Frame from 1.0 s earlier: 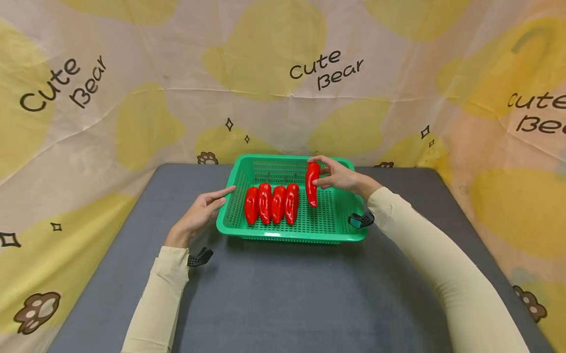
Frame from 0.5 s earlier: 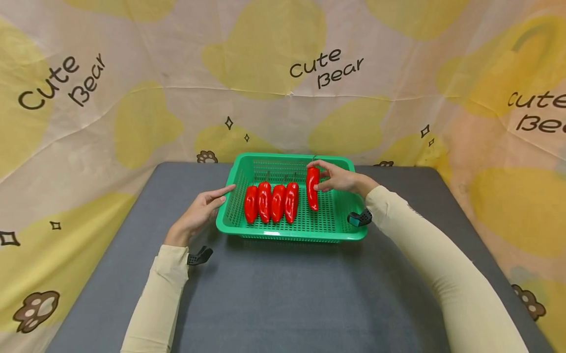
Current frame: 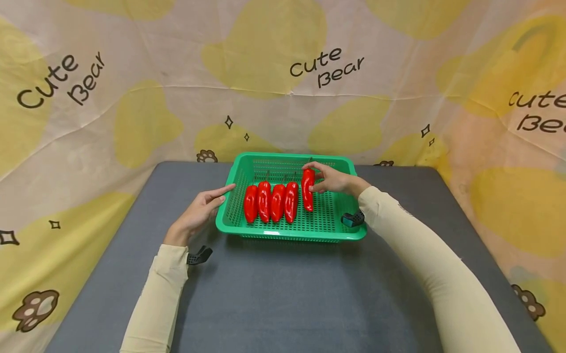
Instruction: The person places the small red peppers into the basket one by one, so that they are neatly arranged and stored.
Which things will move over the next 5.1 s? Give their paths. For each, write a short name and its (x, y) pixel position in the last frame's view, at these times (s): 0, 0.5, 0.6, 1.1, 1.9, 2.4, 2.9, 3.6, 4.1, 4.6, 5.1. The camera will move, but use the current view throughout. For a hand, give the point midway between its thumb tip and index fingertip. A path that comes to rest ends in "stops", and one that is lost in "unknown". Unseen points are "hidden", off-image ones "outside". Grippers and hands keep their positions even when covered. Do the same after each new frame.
small red pepper: (308, 189) (306, 193) (306, 194) (307, 199) (304, 203) stops
right hand: (302, 180) (300, 183) (300, 184) (301, 189) (298, 193) (298, 194) (299, 194) (298, 190) (302, 185) (307, 170) (316, 159)

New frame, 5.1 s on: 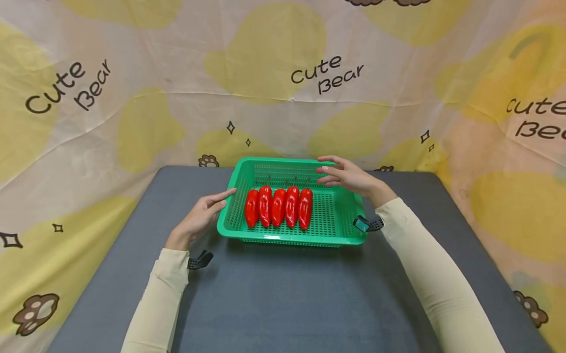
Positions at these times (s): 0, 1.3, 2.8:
right hand: (317, 164) (349, 164) (363, 168)

